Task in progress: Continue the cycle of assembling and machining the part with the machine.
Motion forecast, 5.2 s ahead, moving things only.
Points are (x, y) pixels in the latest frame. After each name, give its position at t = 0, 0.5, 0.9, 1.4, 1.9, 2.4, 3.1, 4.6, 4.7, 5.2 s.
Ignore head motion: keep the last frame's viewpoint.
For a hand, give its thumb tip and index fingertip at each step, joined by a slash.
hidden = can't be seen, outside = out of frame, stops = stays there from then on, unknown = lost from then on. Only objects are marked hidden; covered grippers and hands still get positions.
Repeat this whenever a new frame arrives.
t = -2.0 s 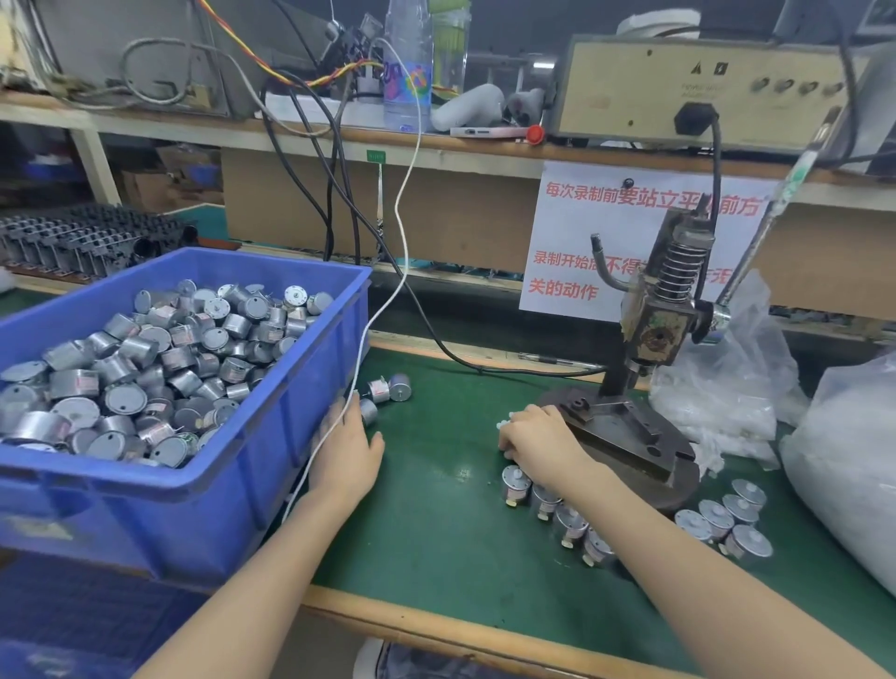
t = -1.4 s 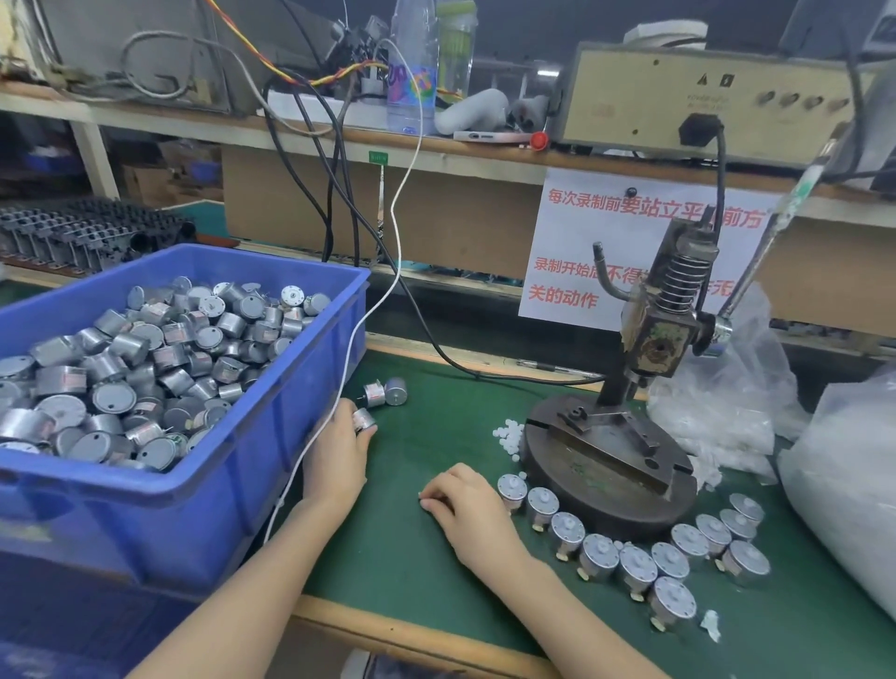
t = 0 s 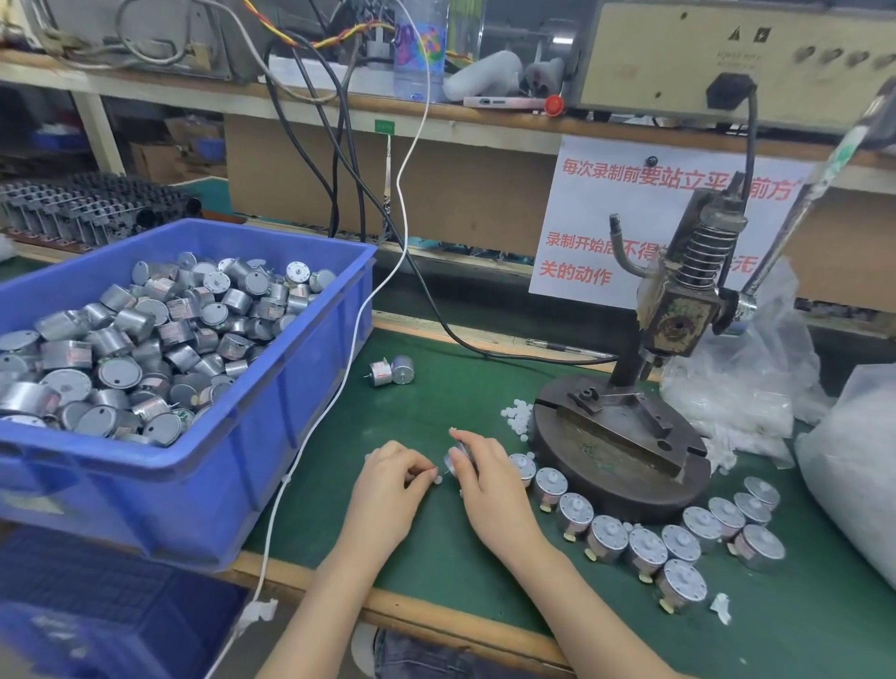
small silver cylindrical motor: (455, 459) (447, 458) (447, 457) (446, 460) hidden hidden (471, 494) (630, 407) stops
metal press lever with green tape: (812, 193) (812, 193) (812, 193) (812, 193) (812, 193) (812, 193) (812, 193) (812, 193) (812, 193) (867, 219)
left hand: (433, 463)/(436, 472) (428, 458)/(432, 468) (429, 459)/(433, 470) (430, 460)/(431, 472) (416, 454)/(424, 459) (403, 452)/(422, 449) (404, 459)/(419, 455) (406, 460)/(425, 465) stops
right hand: (452, 446)/(447, 423) (443, 449)/(440, 416) (443, 449)/(438, 416) (444, 451)/(436, 418) (429, 462)/(427, 421) (421, 465)/(423, 422) (463, 498)/(474, 476) (709, 374)/(755, 342) (735, 337)/(792, 295) (795, 243)/(805, 243)

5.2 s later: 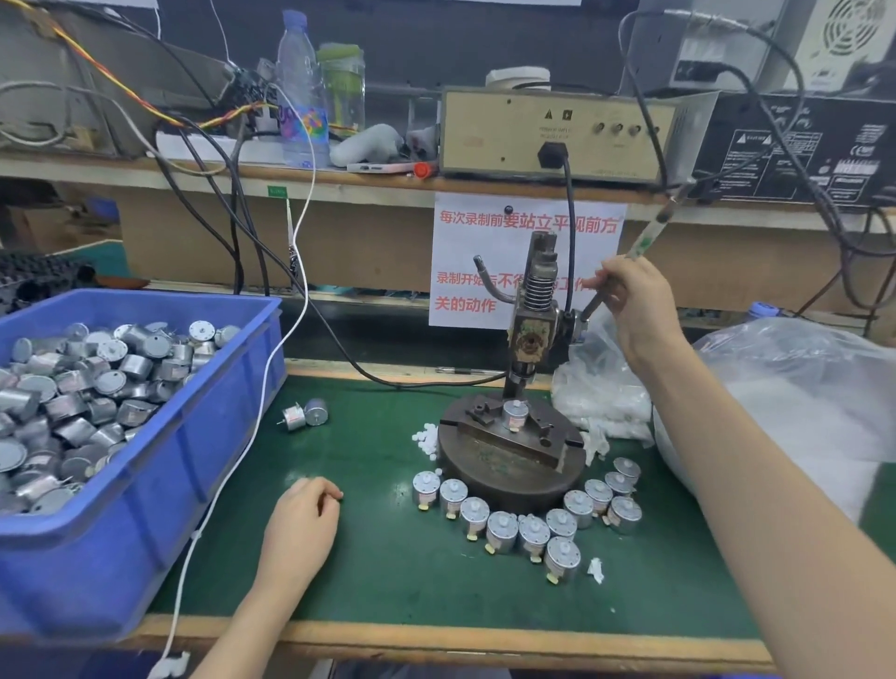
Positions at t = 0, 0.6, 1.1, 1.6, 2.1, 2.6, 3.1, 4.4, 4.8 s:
small silver cylindrical motor: (515, 414) (515, 414) (516, 419) (605, 495) (609, 529) (601, 531) stops
metal press lever with green tape: (637, 249) (606, 236) stops
left hand: (324, 496)/(340, 497) (322, 496)/(338, 498) (323, 495)/(338, 496) (330, 494)/(345, 499) (333, 495)/(349, 496) (420, 449)/(421, 446) (430, 450)/(424, 451) (334, 490)/(329, 493) (332, 492)/(328, 494)
right hand: (596, 270)/(599, 270) (577, 384)/(585, 361) (509, 421)/(516, 403) (582, 497)/(594, 472) (594, 530)/(603, 497) (457, 441)/(455, 442) (445, 460)/(442, 454) (285, 425)/(302, 408) (300, 440)/(314, 423)

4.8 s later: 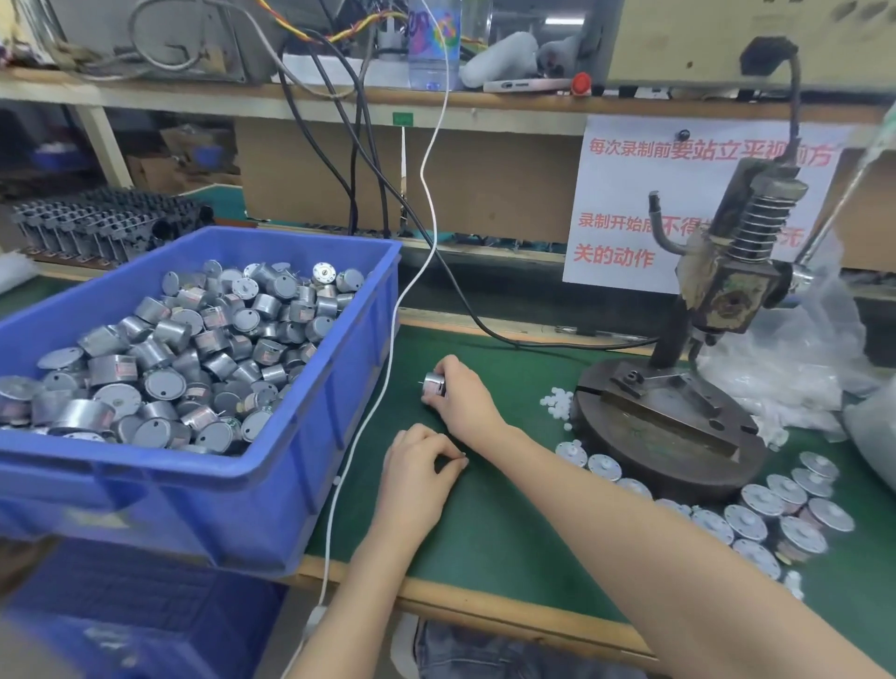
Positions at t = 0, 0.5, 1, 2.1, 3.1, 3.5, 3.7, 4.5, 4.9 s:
small silver cylindrical motor: hidden hidden (513, 448) (486, 459) (494, 460) (516, 483) (553, 445) (684, 386) (683, 391)
small silver cylindrical motor: (434, 384) (464, 415) (460, 430) stops
metal press lever with green tape: (857, 179) (857, 179) (857, 179) (857, 179) (857, 179) (857, 179) (857, 179) (857, 179) (878, 153)
left hand: (464, 453)/(460, 454) (463, 457)/(459, 458) (481, 461)/(478, 470) (453, 444)/(461, 449) (457, 446)/(462, 452) (463, 442)/(462, 454) (461, 447)/(460, 456) (460, 449)/(458, 461) (462, 450)/(457, 463)
right hand: (425, 394)/(437, 378) (465, 421)/(477, 389) (496, 439)/(506, 413) (479, 444)/(477, 413) (467, 456)/(472, 411) (491, 481)/(502, 442) (528, 449)/(536, 415) (652, 377)/(688, 364) (808, 235)/(810, 217)

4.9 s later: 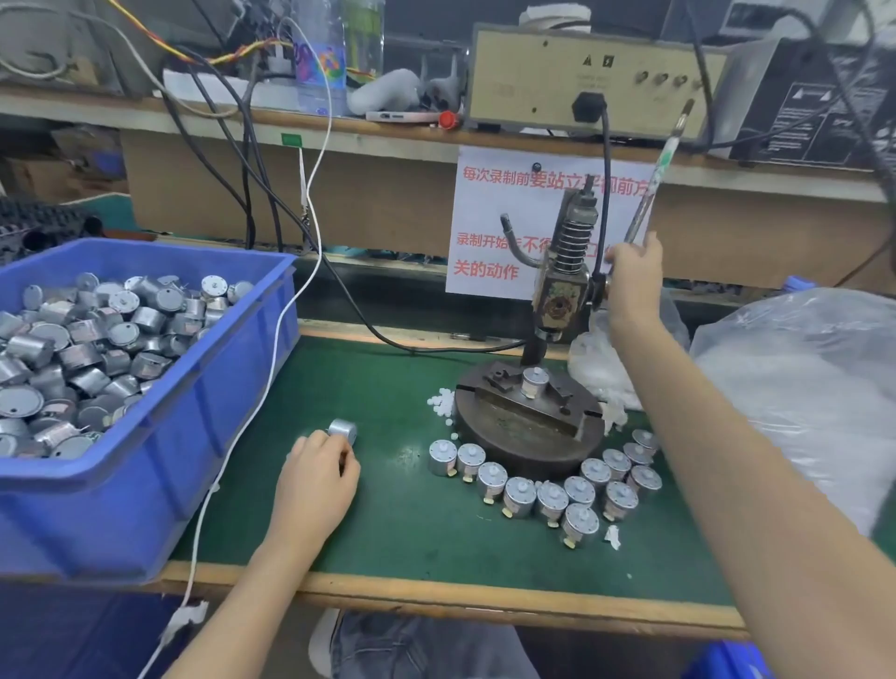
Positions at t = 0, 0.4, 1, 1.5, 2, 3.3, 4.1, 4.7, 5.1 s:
small silver cylindrical motor: (533, 382) (533, 382) (533, 382) (501, 408) (458, 488) stops
metal press lever with green tape: (654, 189) (687, 231) (649, 193) stops
left hand: (345, 449)/(341, 461) (344, 449)/(341, 461) (344, 453)/(341, 463) (345, 450)/(341, 462) (346, 448)/(344, 459) (337, 445)/(337, 455) (325, 445)/(330, 455) (327, 443)/(329, 455) (317, 445)/(324, 447)
right hand: (610, 251)/(616, 237) (632, 245)/(642, 244) (560, 389)/(548, 371) (493, 407)/(495, 380) (445, 487)/(439, 464) (452, 412)/(445, 396) (368, 442)/(370, 440) (382, 441)/(350, 403) (349, 440)/(335, 402)

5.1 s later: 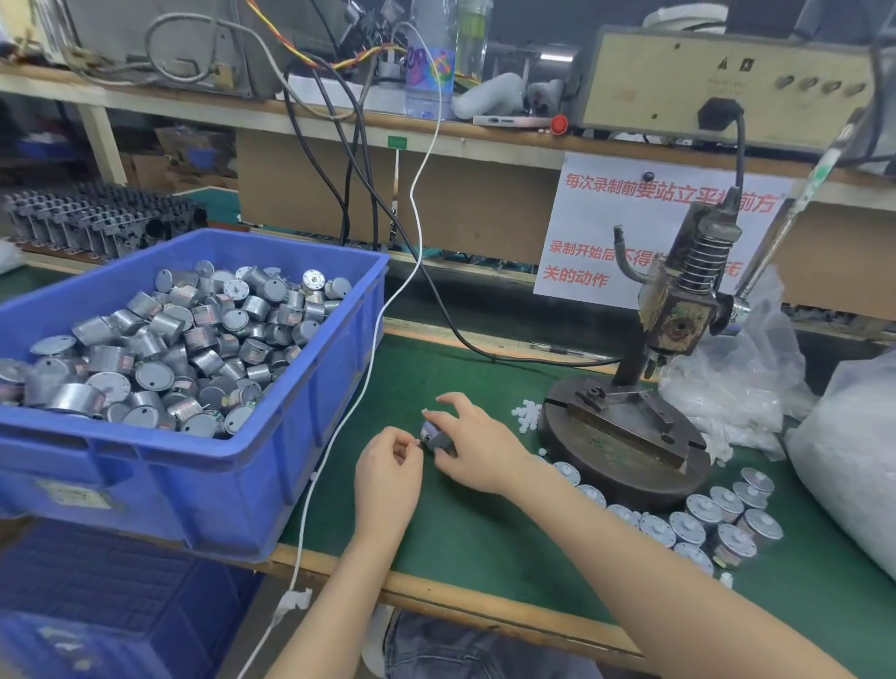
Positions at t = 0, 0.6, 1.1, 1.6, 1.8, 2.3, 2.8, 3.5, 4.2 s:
small silver cylindrical motor: (435, 435) (451, 420) (469, 453) (467, 458) (466, 458) (462, 457) (455, 458) (459, 464) (463, 470)
right hand: (437, 444)/(423, 404) (440, 412)/(456, 416) (467, 438)/(471, 417) (465, 445)/(467, 414) (467, 444)/(467, 414) (462, 443)/(460, 412) (449, 450)/(450, 413) (444, 458)/(443, 418) (441, 469)/(453, 440)

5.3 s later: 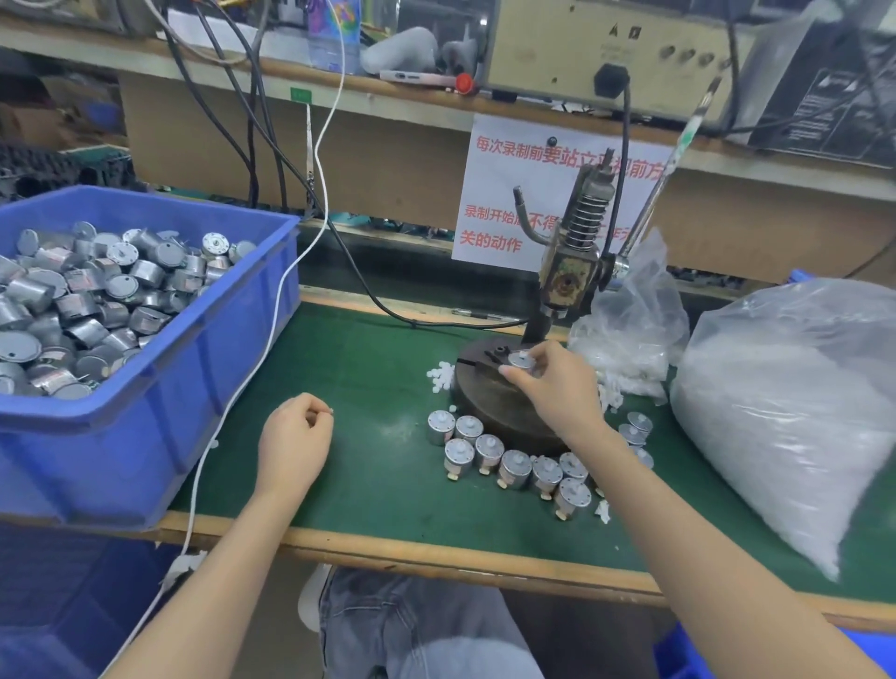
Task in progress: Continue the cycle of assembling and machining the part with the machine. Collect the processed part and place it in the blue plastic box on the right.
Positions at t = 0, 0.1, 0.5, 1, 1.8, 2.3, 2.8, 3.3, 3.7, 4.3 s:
small silver cylindrical motor: (522, 363) (532, 365) (537, 355) (536, 359) (536, 359) (536, 359) (543, 370) (680, 460) (637, 456) (639, 465)
metal press lever with green tape: (671, 168) (671, 168) (671, 168) (671, 168) (697, 230) (672, 170) stops
left hand: (317, 413)/(329, 415) (317, 413)/(328, 414) (317, 412)/(330, 415) (317, 414)/(331, 417) (344, 444)/(345, 440) (424, 407)/(429, 395) (449, 424)/(443, 400) (446, 430)/(442, 407) (446, 429)/(444, 406) (442, 434)/(443, 415)
right hand: (500, 361)/(526, 357) (514, 363)/(541, 362) (516, 349)/(557, 348) (574, 325)/(590, 304) (650, 231)/(655, 244) (586, 328)/(591, 319) (531, 362)/(552, 350) (662, 461)/(674, 443) (619, 458)/(626, 404) (618, 464)/(628, 438)

